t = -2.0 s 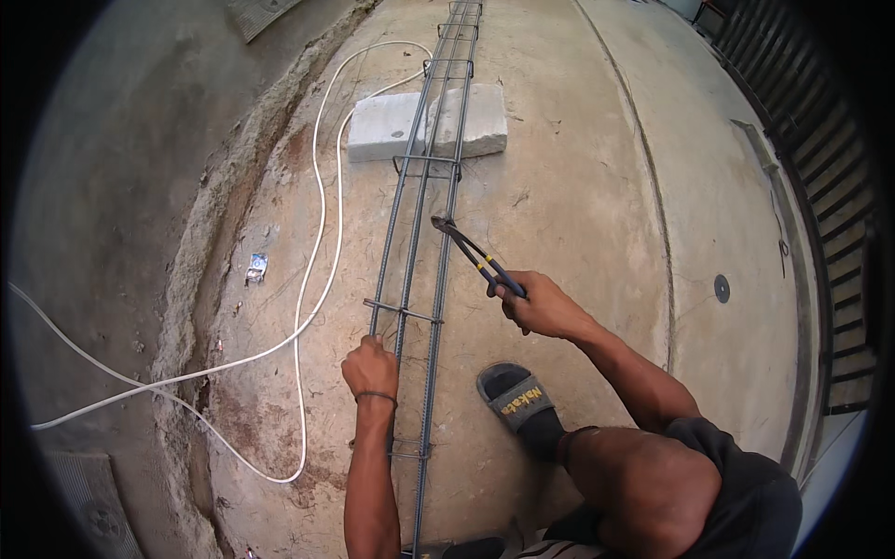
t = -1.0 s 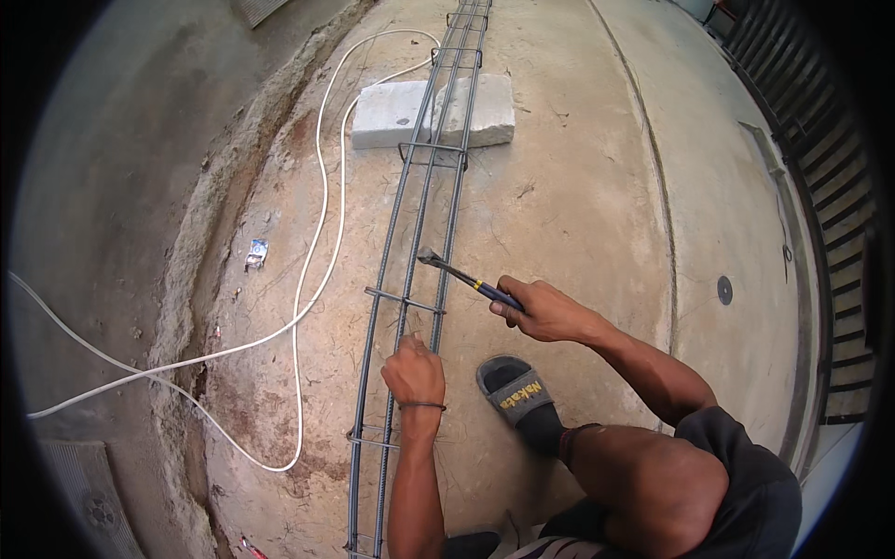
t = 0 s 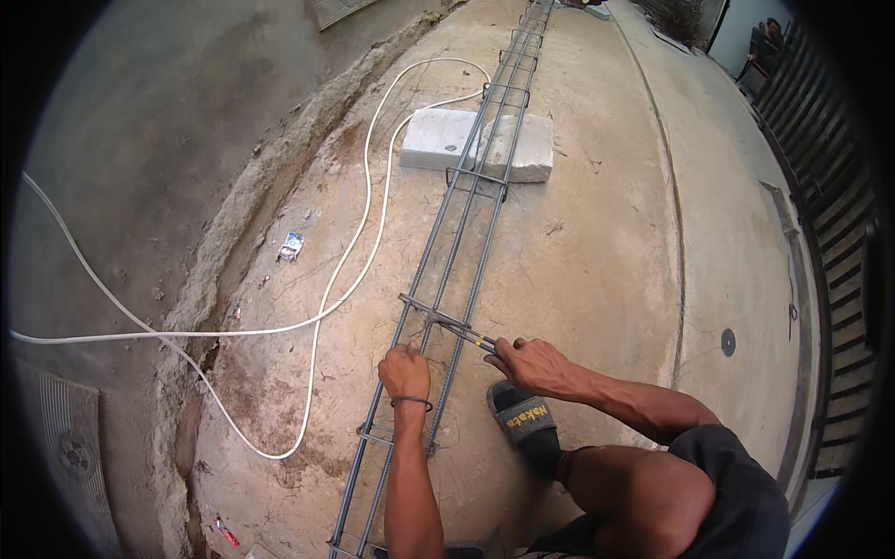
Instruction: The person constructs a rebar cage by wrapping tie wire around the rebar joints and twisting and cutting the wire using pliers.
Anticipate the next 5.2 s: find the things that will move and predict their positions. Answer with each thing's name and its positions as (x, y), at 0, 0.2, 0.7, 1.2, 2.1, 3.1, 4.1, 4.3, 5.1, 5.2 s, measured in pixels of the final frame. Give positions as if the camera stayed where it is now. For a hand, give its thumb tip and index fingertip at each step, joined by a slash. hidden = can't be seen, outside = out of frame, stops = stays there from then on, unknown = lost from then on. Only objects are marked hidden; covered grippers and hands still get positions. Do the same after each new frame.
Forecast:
pliers with dark blue and yellow handles: (468, 335) (490, 327) (450, 334) (474, 307) (480, 349) (485, 334) (485, 310) (498, 291) (495, 302) (496, 306)
thin tie wire: (418, 335) (424, 335) (420, 341) (426, 337) (441, 339) (452, 327) (425, 322) stops
left hand: (417, 347)/(414, 358) (417, 345)/(415, 355) (419, 346)/(417, 358) (426, 348)/(424, 362) (446, 343)/(456, 350) (477, 304)/(487, 311) (452, 294)/(462, 301) (466, 276)/(487, 279) (468, 281)/(481, 283) (469, 281)/(481, 290)
right hand: (496, 363)/(511, 352) (486, 361)/(500, 348) (481, 358)/(498, 349) (494, 339)/(502, 349) (486, 357)/(488, 372) (509, 352)/(511, 332) (522, 334)/(532, 329) (535, 300)/(538, 288) (538, 306)/(523, 279) (540, 311)/(522, 274)

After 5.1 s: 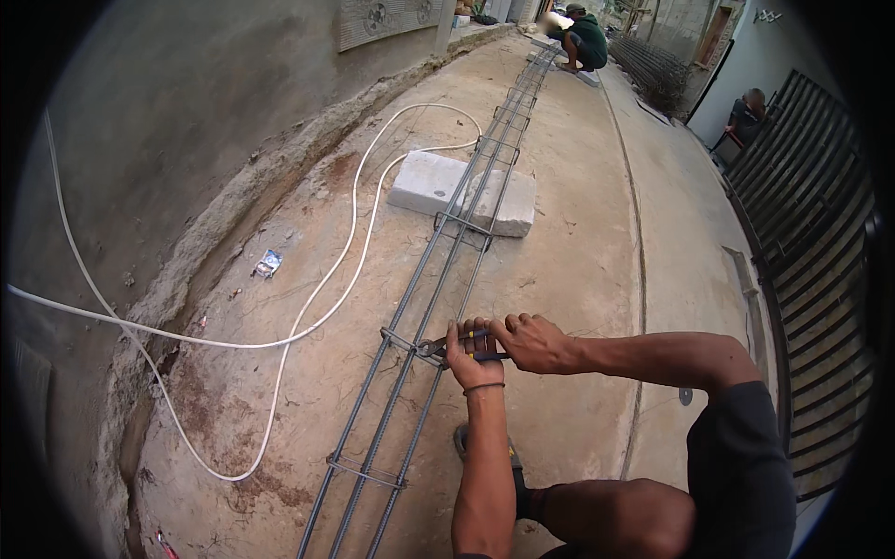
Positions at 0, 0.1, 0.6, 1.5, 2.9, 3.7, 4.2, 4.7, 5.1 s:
pliers with dark blue and yellow handles: (473, 345) (473, 349) (468, 354) (453, 371) (477, 354) (505, 369) (511, 365) stops
thin tie wire: (410, 357) (410, 357) (410, 357) (410, 357) (424, 355) (451, 363) (413, 333) (419, 338) (437, 344)
left hand: (448, 323)/(460, 325) (448, 323)/(459, 333) (450, 332)/(468, 334) (389, 401)/(353, 371) (424, 356)/(427, 357) (444, 365)/(443, 364) (411, 356)/(405, 339) (415, 350)/(405, 342) (409, 356)/(412, 347)
right hand: (513, 352)/(501, 325) (515, 357)/(502, 320) (511, 374)/(530, 367) (484, 389)/(490, 388) (499, 346)/(499, 357) (500, 351)/(505, 337) (425, 317)/(433, 315) (433, 317)/(438, 312) (461, 335)/(462, 335)

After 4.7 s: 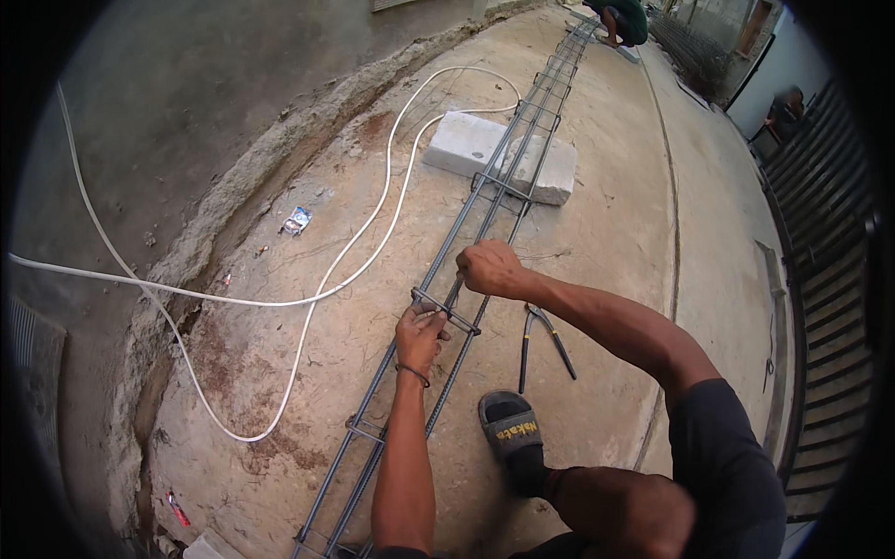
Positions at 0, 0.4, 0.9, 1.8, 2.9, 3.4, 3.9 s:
thin tie wire: (450, 302) (471, 309) (478, 295) (475, 427) (405, 425) (378, 435) (377, 449)
left hand: (445, 315)/(435, 306) (438, 321)/(442, 311) (427, 319)/(428, 312) (476, 437)/(471, 432) (378, 432)/(380, 427) (358, 436)/(357, 435) (387, 472)/(389, 459)
right hand: (466, 282)/(470, 277) (492, 302)/(494, 302) (510, 287)/(509, 282) (503, 422)/(490, 414) (446, 435)/(440, 428) (412, 444)/(410, 441) (389, 443)/(394, 436)

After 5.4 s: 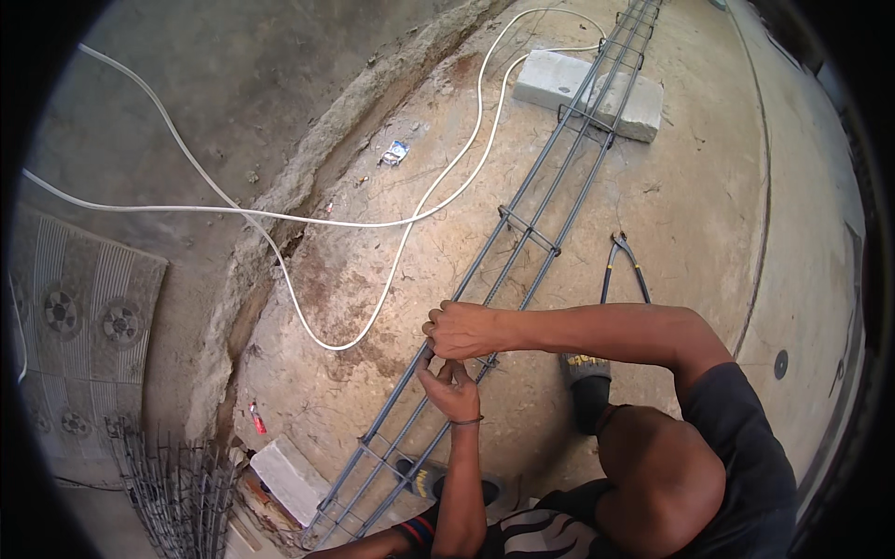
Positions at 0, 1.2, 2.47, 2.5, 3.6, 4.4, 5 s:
pliers with dark blue and yellow handles: (624, 267) (624, 267) (640, 263) (639, 262) (511, 335) (512, 321) (519, 328)
thin tie wire: (434, 354) (459, 303) (454, 354) (454, 354) (483, 346) (479, 332) hidden
left hand: (459, 354)/(431, 345) (473, 316)/(470, 328) (446, 359)/(454, 355) (449, 362)/(458, 357) (500, 337)/(507, 321) (478, 311)/(484, 307) (490, 321)/(493, 308)
right hand: (451, 345)/(454, 335) (457, 296)/(460, 284) (630, 258)/(643, 252) (634, 260)/(646, 254) (505, 316)/(500, 311) (502, 330)/(495, 309) (558, 349)/(569, 344)

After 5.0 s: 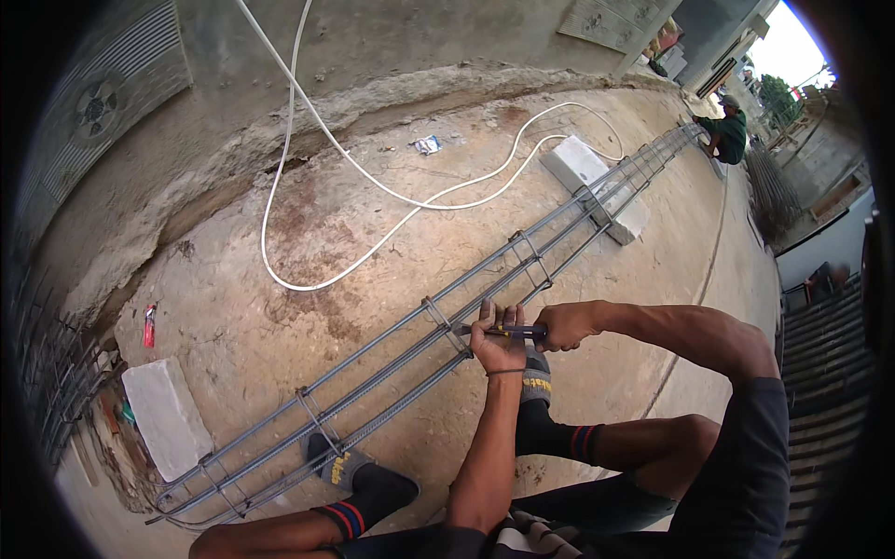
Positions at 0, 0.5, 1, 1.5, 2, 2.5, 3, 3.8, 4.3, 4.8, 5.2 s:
pliers with dark blue and yellow handles: (506, 331) (517, 330) (506, 333) (513, 344) (513, 330) (509, 350) (512, 349) (545, 343) (569, 333) stops
thin tie wire: hidden hidden hidden hidden hidden hidden hidden (497, 331) (534, 336) (467, 298) (438, 331)
left hand: (488, 315)/(492, 306) (483, 305)/(487, 322) (488, 306)/(498, 319) (486, 308)/(492, 327) (488, 303)/(495, 318) (480, 315)/(491, 327) (479, 321)/(485, 339) (498, 326)/(507, 330) (562, 351)/(537, 336) (481, 298)/(488, 289) (399, 322)/(414, 303)
right hand: (544, 355)/(549, 355) (549, 353)/(552, 332) (547, 349)/(546, 340) (542, 369)/(540, 355) (564, 356)/(544, 323) (523, 376)/(540, 388) (549, 363)/(541, 320) (585, 353)/(557, 339) (612, 322)/(609, 328) (572, 319)/(579, 284) (492, 358)/(488, 374)

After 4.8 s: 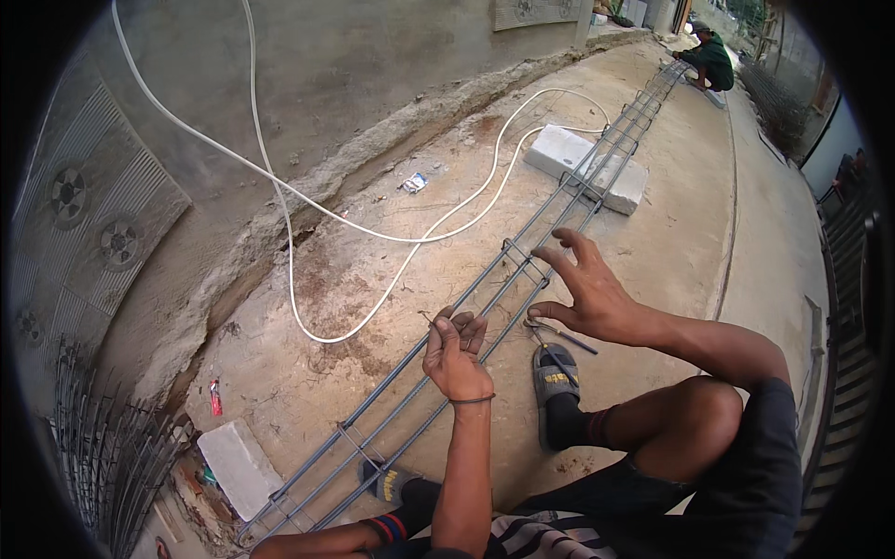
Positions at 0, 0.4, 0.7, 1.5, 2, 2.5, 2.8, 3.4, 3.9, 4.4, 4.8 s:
thin tie wire: (435, 321) (415, 355) (438, 381) (458, 294) (465, 313) (436, 321) (433, 315) (461, 316) (435, 321) (424, 324) (409, 322)
left hand: (444, 319)/(455, 308) (380, 355)/(391, 337) (386, 365)/(399, 355) (441, 324)/(428, 327) (431, 327)/(430, 324) (440, 341)/(409, 322) (438, 336)/(408, 322) (440, 335)/(435, 329) (432, 322)/(427, 322) (420, 315)/(421, 326) (415, 318)/(420, 322)
right hand: (530, 316)/(532, 281) (467, 368)/(473, 382) (481, 397)/(482, 403) (507, 283)/(501, 284) (510, 295)/(515, 293) (457, 320)/(454, 312) (452, 319)/(455, 312) (502, 313)/(500, 316) (449, 327)/(449, 329) (449, 338)/(450, 337) (429, 321)/(432, 317)

